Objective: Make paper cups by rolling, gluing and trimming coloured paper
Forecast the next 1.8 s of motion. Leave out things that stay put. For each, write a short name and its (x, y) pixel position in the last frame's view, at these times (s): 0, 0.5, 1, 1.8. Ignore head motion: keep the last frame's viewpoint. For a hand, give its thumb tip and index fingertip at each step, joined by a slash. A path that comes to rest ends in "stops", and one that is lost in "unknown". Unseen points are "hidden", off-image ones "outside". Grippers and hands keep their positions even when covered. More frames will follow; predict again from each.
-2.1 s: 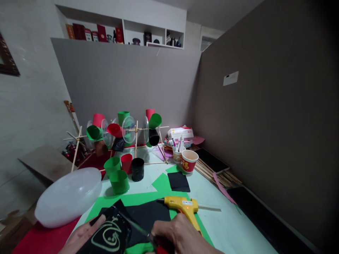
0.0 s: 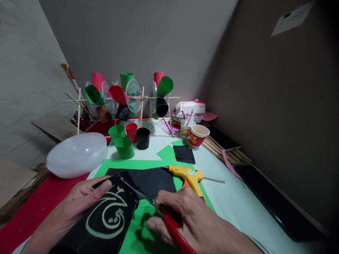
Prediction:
red-handled scissors: (162, 213) (161, 207) (158, 207) (161, 210)
right hand: (148, 222)/(170, 228) (144, 244)/(168, 225) (139, 247)/(166, 221) outside/(171, 226)

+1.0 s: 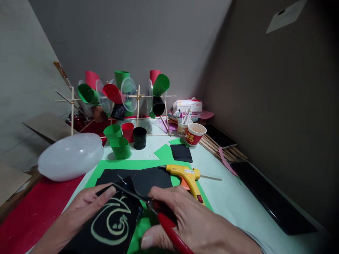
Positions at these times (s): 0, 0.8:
right hand: (135, 251)/(163, 221) outside/(168, 226)

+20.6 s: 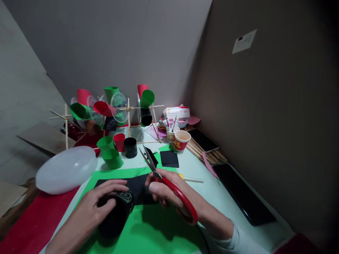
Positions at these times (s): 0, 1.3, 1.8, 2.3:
red-handled scissors: (164, 182) hidden hidden (164, 190)
small black paper offcut: (151, 157) (139, 210) (70, 177) (27, 157)

